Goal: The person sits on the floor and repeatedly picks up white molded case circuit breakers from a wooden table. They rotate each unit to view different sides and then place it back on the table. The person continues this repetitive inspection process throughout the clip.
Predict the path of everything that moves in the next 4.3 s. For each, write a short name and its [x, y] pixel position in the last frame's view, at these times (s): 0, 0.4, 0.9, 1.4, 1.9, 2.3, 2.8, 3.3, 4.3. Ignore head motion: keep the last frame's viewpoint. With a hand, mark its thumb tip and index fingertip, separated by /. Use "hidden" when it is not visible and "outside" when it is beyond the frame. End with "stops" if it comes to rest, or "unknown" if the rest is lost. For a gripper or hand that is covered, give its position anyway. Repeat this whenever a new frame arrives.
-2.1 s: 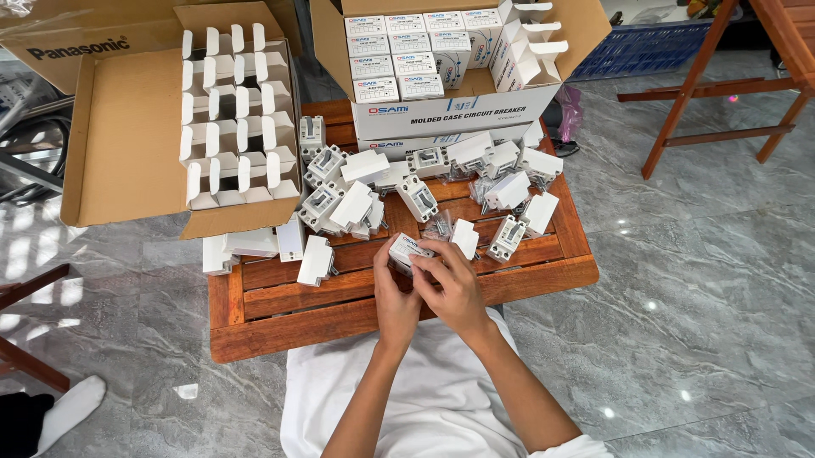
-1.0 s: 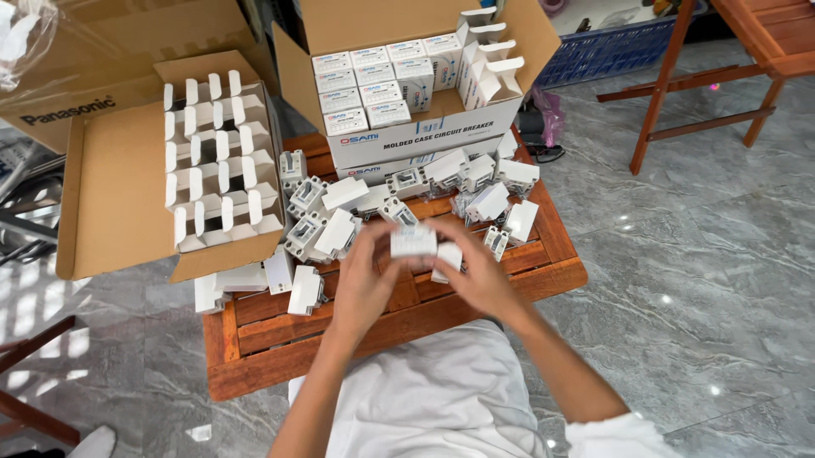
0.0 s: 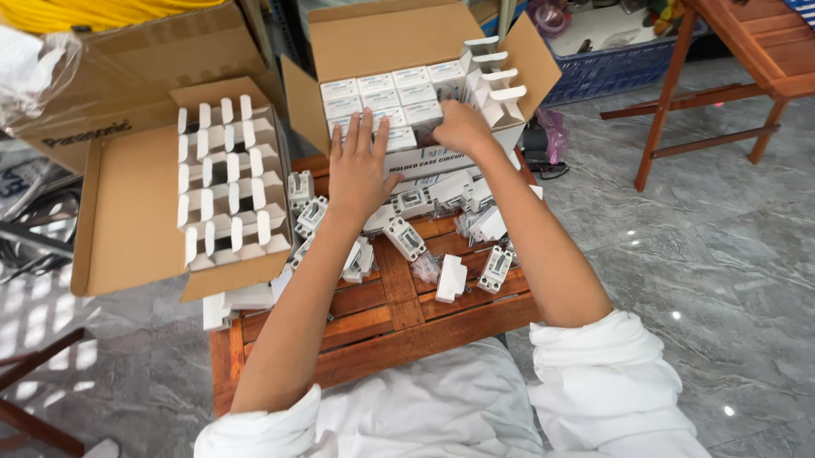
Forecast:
white circuit breaker: [215, 312] [215, 312] [215, 312] [193, 340] [277, 337] [368, 291] [382, 285] stops
left hand: [401, 177]/[386, 119] [341, 193]/[331, 152] [230, 334]/[185, 323] [213, 355]/[182, 349] [281, 361]/[271, 334] [354, 293]/[350, 268] [370, 281]/[380, 261] [365, 284]/[375, 265] [362, 289]/[371, 273]
right hand: [441, 135]/[436, 113] [420, 119]/[428, 77] [293, 314]/[280, 303] [278, 351]/[267, 352] [310, 331]/[298, 303] [393, 301]/[387, 282] [391, 303]/[394, 281] [390, 308]/[391, 280] [398, 312]/[391, 284]

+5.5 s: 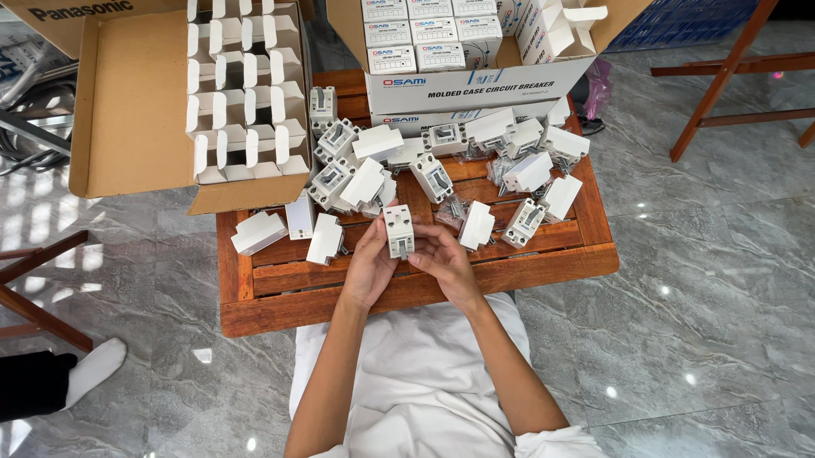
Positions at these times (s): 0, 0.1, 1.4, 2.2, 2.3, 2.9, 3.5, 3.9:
left hand: [382, 220]/[398, 201] [382, 220]/[397, 201] [387, 221]/[403, 204] [388, 222]/[399, 204] [386, 223]/[398, 207] [383, 225]/[402, 214] [381, 221]/[402, 217] [387, 224]/[399, 211]
right hand: [409, 258]/[412, 226] [406, 261]/[413, 226] [400, 247]/[408, 208] [425, 236]/[416, 216] [416, 250]/[415, 213] [402, 273]/[400, 242] [401, 276]/[399, 260] [416, 249]/[416, 215]

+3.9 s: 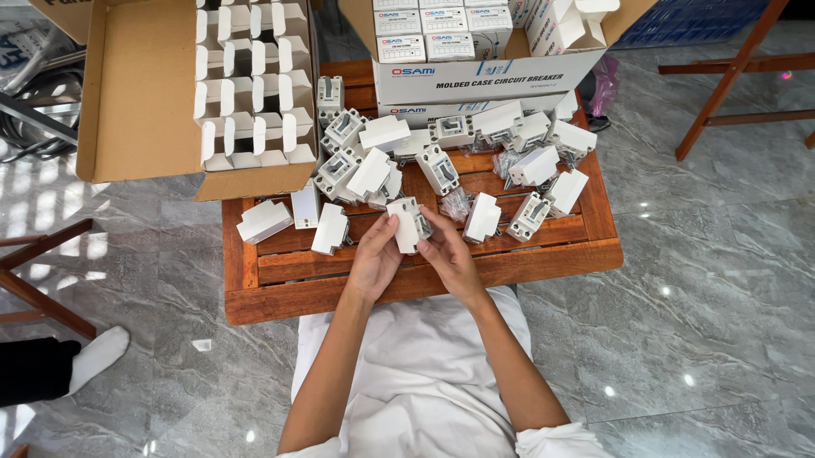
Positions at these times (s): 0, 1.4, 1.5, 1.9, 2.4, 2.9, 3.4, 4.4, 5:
white circuit breaker: [409, 225] [415, 223] [416, 223] [415, 221] [434, 224] [421, 225] [423, 232] [417, 221] [414, 228]
left hand: [393, 216]/[405, 203] [400, 222]/[401, 200] [399, 222]/[402, 201] [398, 220]/[404, 205] [421, 237]/[419, 210] [412, 254]/[405, 209] [408, 261]/[401, 215] [405, 257]/[390, 212] [390, 251]/[381, 210]
right hand: [421, 241]/[422, 207] [432, 234]/[435, 207] [432, 235]/[435, 206] [432, 232]/[436, 201] [451, 225]/[444, 203] [448, 232]/[441, 204] [447, 249]/[436, 211] [447, 254]/[441, 215] [445, 264]/[441, 225]

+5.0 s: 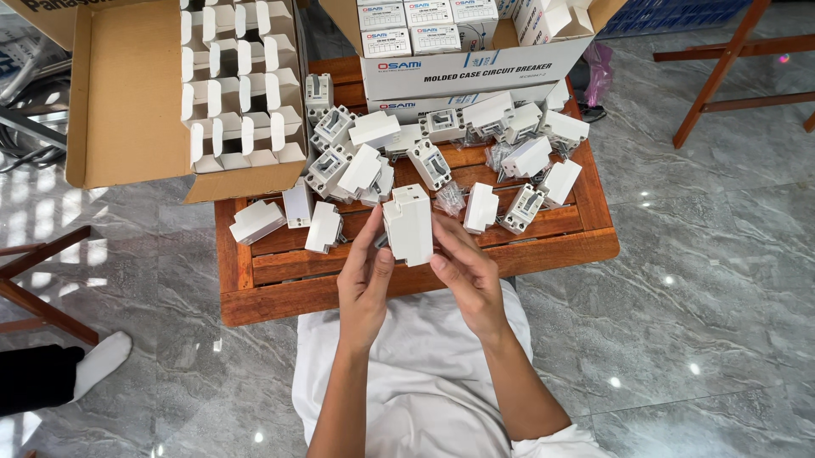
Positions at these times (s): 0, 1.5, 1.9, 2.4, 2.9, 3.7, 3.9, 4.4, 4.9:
white circuit breaker: [407, 225] [412, 232] [406, 232] [413, 229] [412, 246] [408, 243] [405, 241] [390, 224] [426, 217]
left hand: [384, 249]/[374, 208] [392, 244]/[390, 208] [387, 247]/[394, 219] [415, 264]/[380, 208] [413, 264]/[398, 227] [405, 259]/[397, 233] [404, 260]/[385, 217] [383, 252]/[369, 216] [421, 246]/[403, 208]
right hand: [439, 260]/[435, 222] [451, 247]/[434, 228] [443, 249]/[427, 227] [432, 259]/[430, 215] [426, 262]/[425, 224] [424, 258]/[419, 223] [425, 260]/[423, 223] [427, 257]/[417, 225] [426, 251]/[433, 214]

